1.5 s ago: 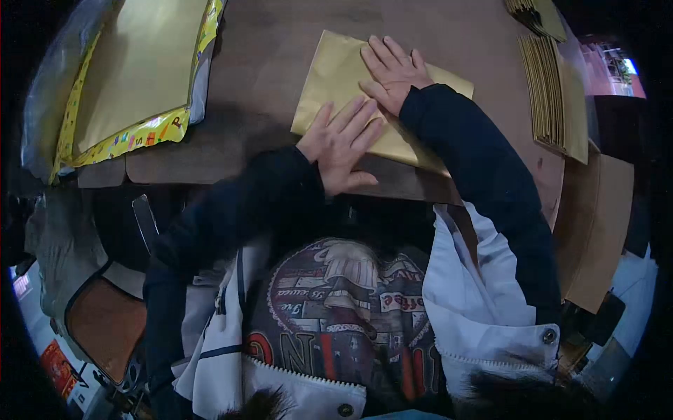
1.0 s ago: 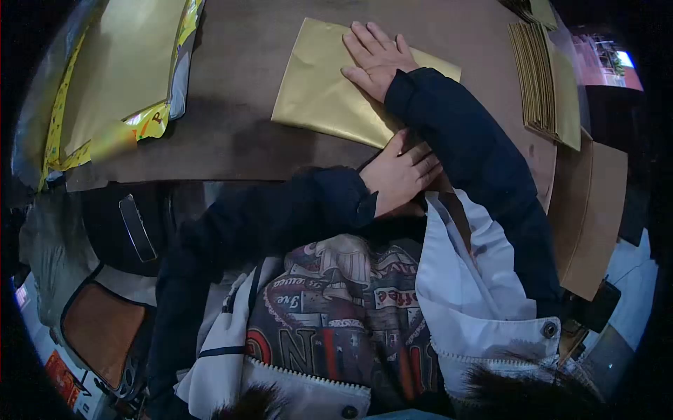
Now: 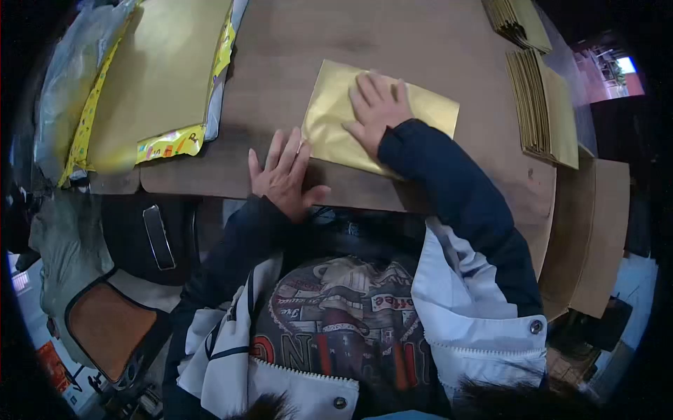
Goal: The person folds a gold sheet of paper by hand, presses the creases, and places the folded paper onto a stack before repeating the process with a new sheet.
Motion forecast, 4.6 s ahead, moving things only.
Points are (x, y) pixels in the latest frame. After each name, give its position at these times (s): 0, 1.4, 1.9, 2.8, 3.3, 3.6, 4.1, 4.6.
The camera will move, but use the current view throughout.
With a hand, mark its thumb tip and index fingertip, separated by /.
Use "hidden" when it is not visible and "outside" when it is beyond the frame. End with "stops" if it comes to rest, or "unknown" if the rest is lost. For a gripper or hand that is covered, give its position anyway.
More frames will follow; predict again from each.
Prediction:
folded gold paper: (379, 120) (378, 126) (383, 125) (557, 115) (553, 108) (553, 98) (554, 106) (554, 106)
large gold paper sheet: (163, 73) (163, 73) (163, 73) (163, 73) (163, 73) (133, 61) (123, 78) (116, 94)
left hand: (324, 188)/(305, 142) (337, 83)/(339, 59) (336, 92)/(332, 72) (225, 44)/(223, 39) (202, 94)/(193, 76) (193, 103)/(183, 90) (181, 94)/(180, 93) (177, 92)/(178, 91)
right hand: (348, 123)/(355, 86) (398, 190)/(413, 145) (447, 167)/(444, 152) (552, 147)/(556, 134) (541, 147)/(551, 135) (539, 125)/(548, 110) (265, 92)/(239, 83) (215, 111)/(193, 116)

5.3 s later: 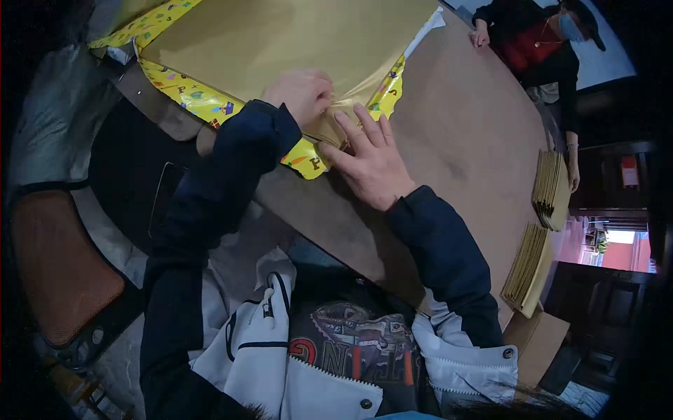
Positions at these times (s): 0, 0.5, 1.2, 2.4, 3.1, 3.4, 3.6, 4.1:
large gold paper sheet: (289, 47) (301, 42) (339, 52) (360, 118) (467, 156) (544, 170) (519, 209) (442, 241)
left hand: (325, 98)/(324, 95) (326, 108)/(326, 107) (383, 172)/(392, 166) (247, 13)/(245, 27) outside outside (439, 82)/(429, 86) (331, 210)/(320, 212)
right hand: (341, 164)/(325, 147) (353, 142)/(348, 129) (440, 117)/(446, 104) (489, 160)/(477, 171) (608, 220)/(597, 215) (616, 290)/(615, 277) (562, 325)/(567, 311) (478, 312)/(476, 311)

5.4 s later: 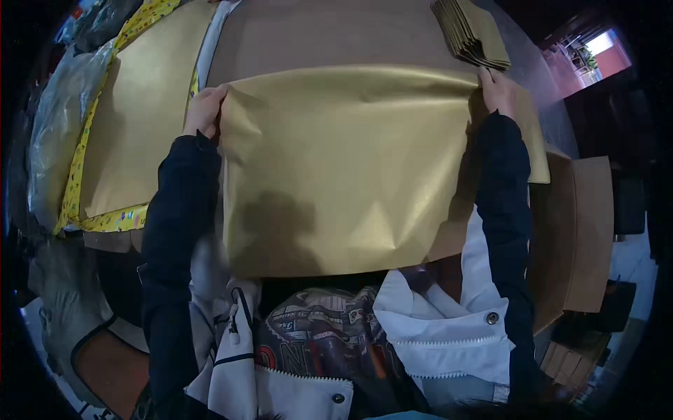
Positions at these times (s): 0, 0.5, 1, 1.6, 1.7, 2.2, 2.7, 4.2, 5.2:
large gold paper sheet: (347, 168) (342, 151) (344, 145) (340, 136) (339, 134) (367, 134) (370, 132) (342, 128) (338, 131)
left hand: (225, 85)/(229, 90) (219, 93)/(219, 94) (249, 147)/(242, 160) (248, 148)/(235, 156) (248, 148)/(234, 154) (242, 145)/(228, 152) (238, 147)/(230, 155) (244, 148)/(229, 144) (246, 169)/(245, 187)
right hand: (480, 65)/(487, 72) (437, 163)/(435, 147) (433, 155)/(433, 138) (427, 166)/(427, 147) (422, 174)/(421, 155) (407, 190)/(407, 171) (407, 190)/(407, 172) (407, 186)/(404, 167) (409, 185)/(406, 166)

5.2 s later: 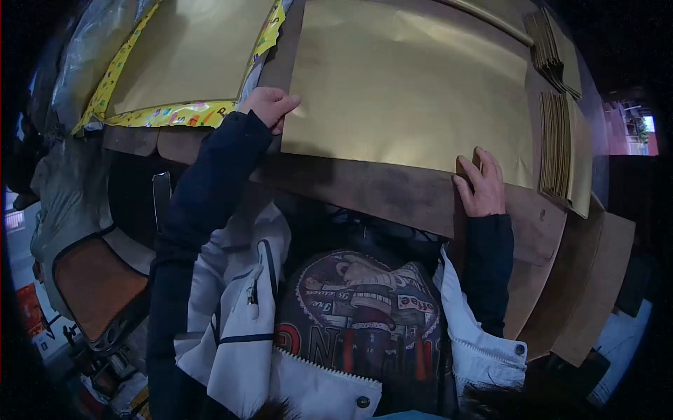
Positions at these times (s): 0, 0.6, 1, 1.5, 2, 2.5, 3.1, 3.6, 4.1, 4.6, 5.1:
large gold paper sheet: (412, 92) (434, 103) (457, 102) (442, 86) (409, 78) (420, 67) (423, 71) (419, 76) (416, 83) (411, 81) (426, 72)
left hand: (300, 96)/(292, 114) (291, 102)/(275, 110) (386, 151)/(389, 137) (383, 152)/(404, 119) (378, 158)/(401, 119) (386, 154)/(404, 117) (384, 155)/(404, 119) (383, 155)/(404, 118) (333, 156)/(348, 119) (309, 145)/(315, 130) (273, 72)/(255, 46)
right hand: (461, 178)/(466, 158) (459, 181)/(465, 164) (458, 182)/(467, 163) (386, 76)/(391, 49) (487, 49)/(499, 44) (345, 13)/(368, 0) (374, 23)/(383, 6) (503, 58)/(518, 54) (375, 81)/(388, 48) (362, 179)/(367, 128) (452, 144)/(440, 118)

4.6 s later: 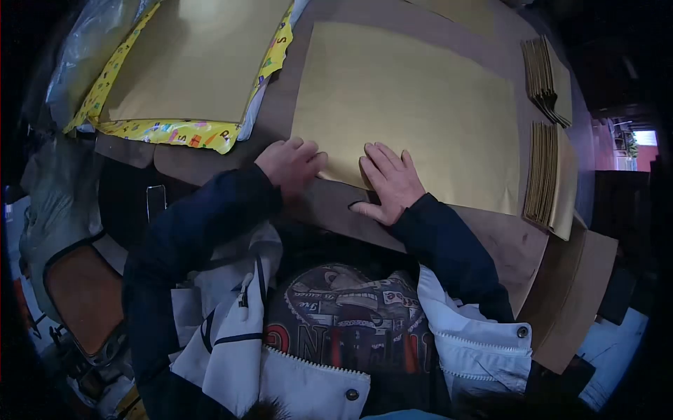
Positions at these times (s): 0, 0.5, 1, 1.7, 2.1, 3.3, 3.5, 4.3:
large gold paper sheet: (412, 115) (431, 114) (419, 190) (410, 191) (410, 195) (432, 137) (431, 132) (425, 128)
left hand: (311, 172)/(317, 158) (281, 99)/(262, 68) (341, 65)/(338, 65) (300, 190)/(316, 178) (295, 177)/(304, 171) (344, 104)/(339, 91) (347, 100)/(342, 84) (367, 51)/(363, 38)
right hand: (360, 207)/(367, 159) (447, 183)/(440, 161) (483, 278)/(486, 264) (461, 261)/(464, 247) (462, 260)/(465, 250) (493, 211)/(493, 208) (486, 209)/(495, 201) (480, 199)/(480, 199)

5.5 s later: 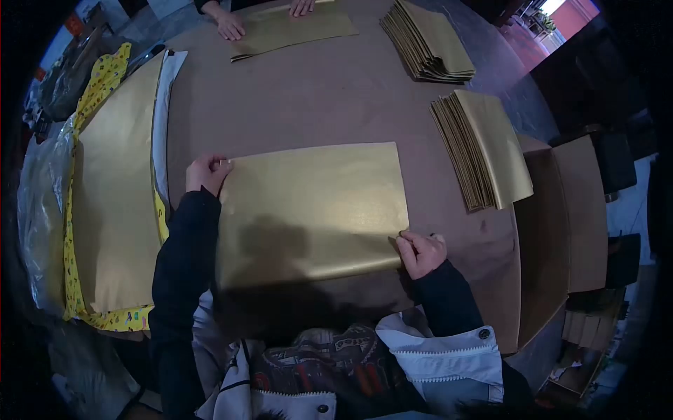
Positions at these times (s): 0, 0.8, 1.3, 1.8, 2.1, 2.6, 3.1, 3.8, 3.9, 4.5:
large gold paper sheet: (313, 213) (305, 213) (304, 214) (303, 214) (303, 215) (292, 219) (282, 223) (293, 225) (295, 225) (294, 236)
left hand: (228, 165)/(221, 158) (239, 189)/(226, 169) (239, 189)/(228, 175) (236, 189)/(228, 171) (262, 240)/(254, 209) (213, 246)/(209, 234) (225, 284)/(229, 273) (242, 242)/(242, 223) (270, 216)/(257, 191) (337, 298)/(337, 262)
right hand: (401, 241)/(404, 238) (399, 246)/(404, 237) (400, 247)/(408, 236) (310, 214)/(304, 183) (310, 215)/(305, 180) (275, 214)/(267, 181) (273, 212)/(267, 179) unknown

